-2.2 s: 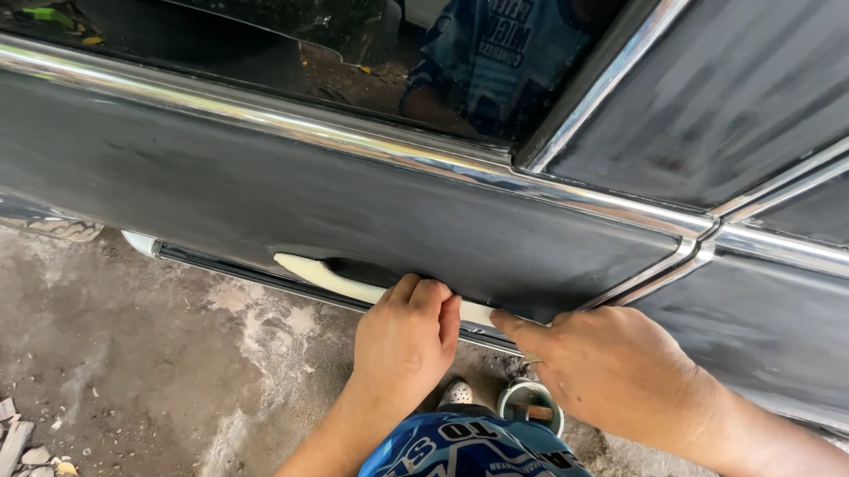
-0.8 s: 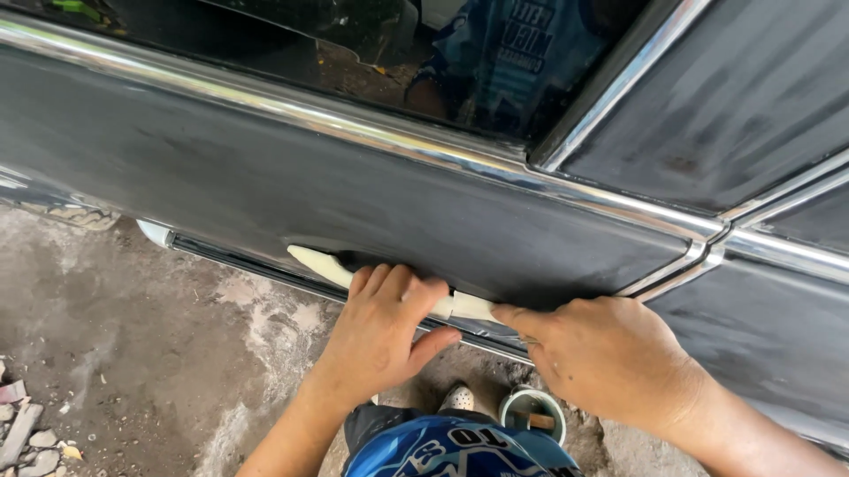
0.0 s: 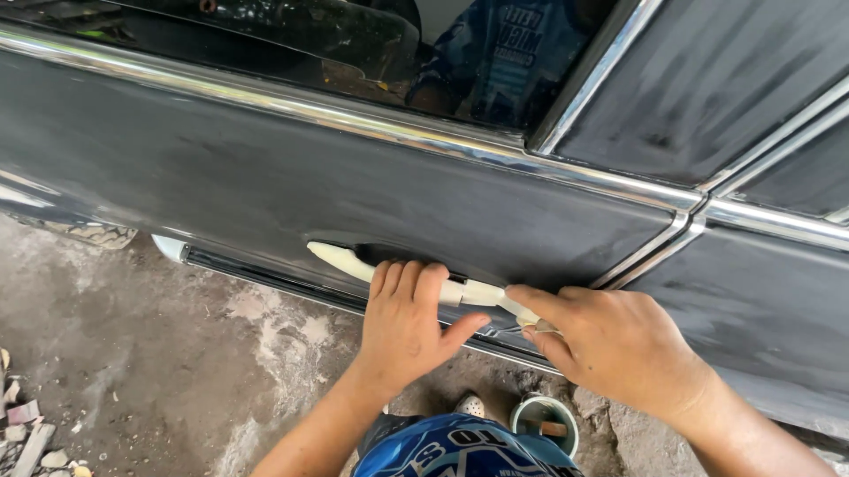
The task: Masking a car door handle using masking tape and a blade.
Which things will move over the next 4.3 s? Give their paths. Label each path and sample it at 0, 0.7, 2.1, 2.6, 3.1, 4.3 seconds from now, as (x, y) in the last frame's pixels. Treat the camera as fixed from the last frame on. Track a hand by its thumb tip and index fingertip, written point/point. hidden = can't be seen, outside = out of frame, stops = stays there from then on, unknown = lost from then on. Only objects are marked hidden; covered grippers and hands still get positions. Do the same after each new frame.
roll of masking tape: (537, 325) (538, 346) (520, 354) (507, 333) (521, 348) (493, 368)
thin metal blade: hidden hidden hidden (520, 334) (531, 346) (501, 370)
left hand: (484, 321)/(450, 274) (469, 296)/(448, 271) (461, 304)/(510, 285) (466, 299)/(506, 262) (485, 309)/(526, 280) (482, 348)/(546, 356)
right hand: (523, 337)/(510, 285) (550, 347)/(523, 293) (529, 336)/(525, 309) (508, 320)/(520, 294) (522, 341)/(548, 312) (496, 362)/(501, 356)

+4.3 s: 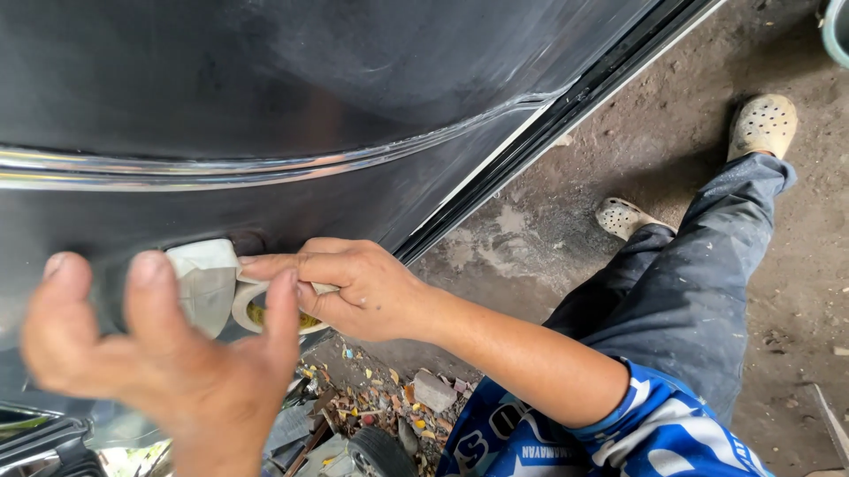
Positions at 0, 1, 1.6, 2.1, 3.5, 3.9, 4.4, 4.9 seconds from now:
roll of masking tape: (276, 306) (287, 257) (255, 268) (268, 253) (244, 237) (220, 260) (228, 271) (219, 278)
thin metal blade: (322, 288) (373, 266) (281, 273) (317, 303) (277, 262) (264, 296) (304, 264) (282, 268)
left hand: (270, 289)/(143, 273) (220, 269)/(70, 255) (228, 274)/(81, 290) (228, 272)/(207, 288) (203, 246)/(191, 267) (192, 256)/(200, 276) (211, 260)/(216, 284) (199, 269)/(209, 299)
right hand: (280, 294)/(257, 287) (380, 256)/(366, 242) (278, 257)/(267, 247) (324, 286)/(321, 286) (280, 249)/(268, 229) (253, 272)/(247, 261) (312, 281)/(312, 273) (293, 271)/(285, 288)

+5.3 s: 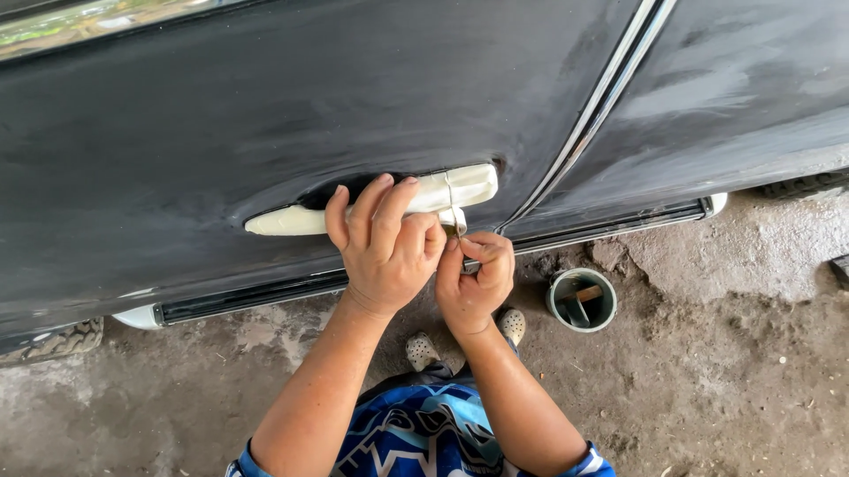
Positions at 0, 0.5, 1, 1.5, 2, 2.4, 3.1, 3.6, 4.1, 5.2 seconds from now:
roll of masking tape: (450, 223) (444, 223) (445, 225) (428, 238) (473, 323) (515, 322) (557, 313) (561, 299) (585, 281) (579, 287)
thin metal blade: (459, 236) (454, 231) (453, 227) (453, 230) (509, 329) (554, 326) (590, 306) (599, 298) (617, 277) (613, 283)
left hand: (424, 207)/(421, 230) (423, 207)/(418, 232) (428, 209)/(418, 231) (399, 225)/(396, 242) (462, 310)/(451, 310) (459, 259)/(458, 223) (441, 218)/(447, 198) (494, 209)/(473, 195) (494, 188)/(479, 202) (507, 181)/(492, 201)
right hand: (454, 237)/(467, 248) (451, 226)/(459, 236) (451, 232)/(461, 240) (450, 235)/(463, 240) (510, 340)/(487, 331) (532, 335)/(525, 335) (572, 317)/(569, 321) (579, 308)/(577, 310) (603, 289)/(599, 288) (596, 291)/(590, 291)

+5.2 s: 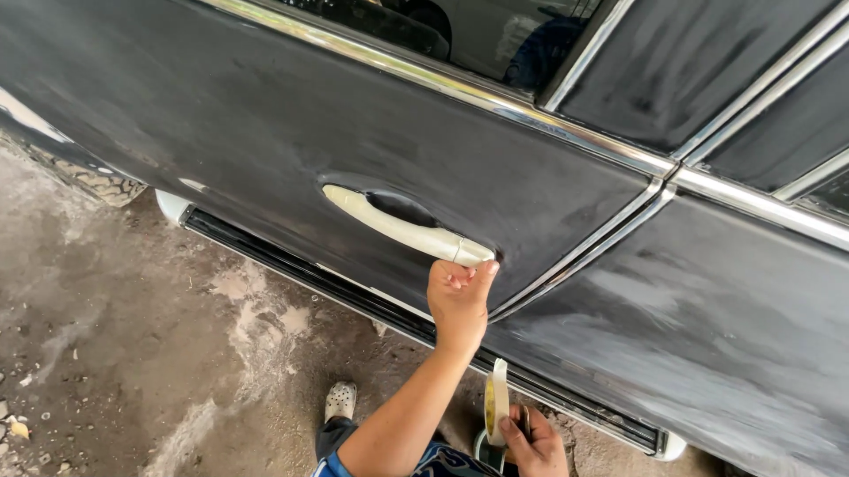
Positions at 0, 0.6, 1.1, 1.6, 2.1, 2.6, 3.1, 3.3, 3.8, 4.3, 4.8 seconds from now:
roll of masking tape: (496, 404) (440, 347) hidden hidden hidden hidden hidden hidden hidden hidden hidden
thin metal blade: (524, 421) (482, 361) (449, 329) (412, 294) (442, 253) (441, 252) (442, 267) (439, 268) (427, 253) (430, 254) (452, 286)
tape-covered car door handle: (407, 233) (407, 233) (389, 224) (396, 231) (400, 234) (397, 233) (394, 231) (391, 231) (388, 229) (387, 226) (382, 223)
left hand: (488, 267)/(469, 274) (423, 272)/(411, 229) (413, 209)/(402, 225) (421, 259)/(410, 230) (414, 262)/(404, 242) (413, 262)/(401, 242) (412, 258)/(400, 239) (410, 259)/(398, 240) (411, 257)/(398, 239) (412, 255)/(399, 238) (416, 252)/(407, 234)
right hand: (506, 417)/(503, 415) (464, 362)/(458, 353) (299, 411)/(300, 410) (413, 310)/(421, 289) (444, 275)/(451, 261) (445, 270)/(452, 260) (438, 277)/(448, 265) (433, 275)/(451, 261) (423, 266)/(436, 251) (422, 269)/(438, 257) (445, 303)/(466, 290)

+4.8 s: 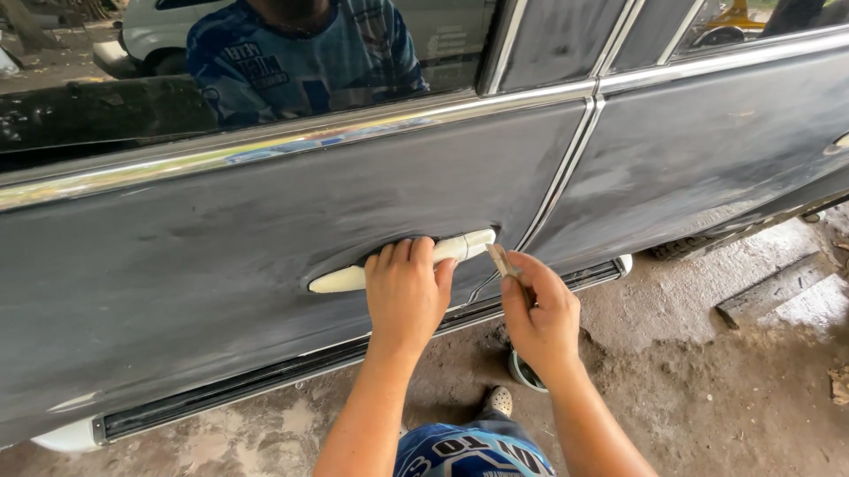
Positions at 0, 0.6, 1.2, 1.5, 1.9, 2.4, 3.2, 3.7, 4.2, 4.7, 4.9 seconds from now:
roll of masking tape: hidden hidden hidden hidden hidden hidden (477, 364) (470, 326) (455, 326) (448, 336) (437, 344)
thin metal blade: (501, 262) (483, 273) (504, 290) (514, 261) (512, 261) (524, 253) (522, 316) (521, 361) (503, 368) (488, 369) (478, 376)
left hand: (454, 263)/(435, 257) (461, 278)/(465, 261) (465, 263)/(471, 243) (489, 251)/(485, 235) (487, 245)/(484, 234) (449, 270)/(451, 256) (412, 366)/(412, 372) (454, 352)/(436, 329) (428, 345)/(421, 340) (399, 342)/(390, 325) (394, 344)/(392, 346)
right hand: (509, 278)/(515, 256) (487, 275)/(483, 234) (501, 282)/(482, 249) (497, 263)/(483, 240) (499, 257)/(484, 232) (507, 255)/(492, 234) (522, 384)/(507, 384) (497, 358)/(489, 338) (485, 358)/(472, 344) (465, 364)/(466, 346) (458, 369)/(445, 344)

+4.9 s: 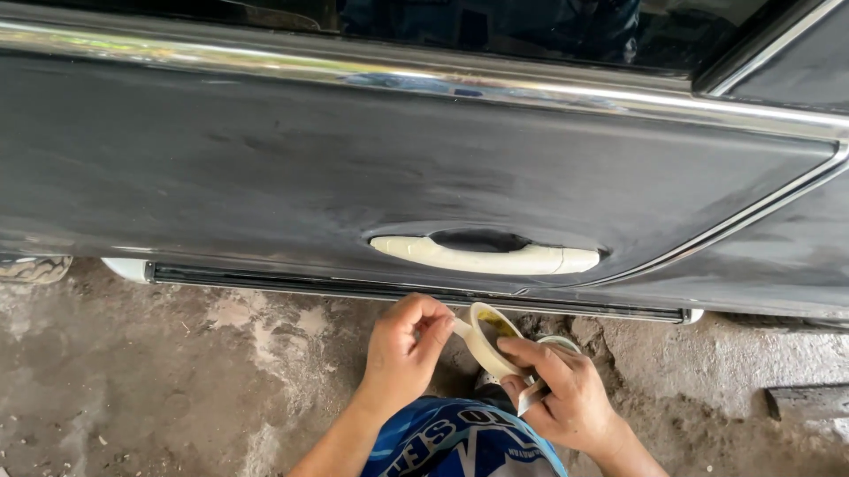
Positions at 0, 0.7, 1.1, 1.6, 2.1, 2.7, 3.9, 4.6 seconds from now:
roll of masking tape: (499, 342) (496, 361) (496, 359) (534, 369) (466, 409) (435, 324) (346, 298) (349, 289)
thin metal blade: (531, 396) (521, 347) (510, 339) (601, 333) (577, 345) (550, 268) (503, 267) (521, 263)
short strip of masking tape: (460, 327) (456, 332) (460, 337) (377, 375) (487, 310) (487, 249) (482, 242) (488, 241)
left hand: (453, 320)/(450, 320) (417, 323)/(420, 323) (430, 331)/(430, 325) (361, 355)/(367, 347) (479, 424)/(465, 311) (467, 346)/(454, 237) (418, 289)/(449, 225) (410, 280)/(446, 226)
right hand: (509, 377)/(508, 347) (501, 343)/(504, 341) (498, 341)/(488, 340) (580, 339)/(569, 342) (551, 333)/(533, 310) (534, 246)/(547, 240) (529, 274)/(511, 236) (552, 274)/(532, 235)

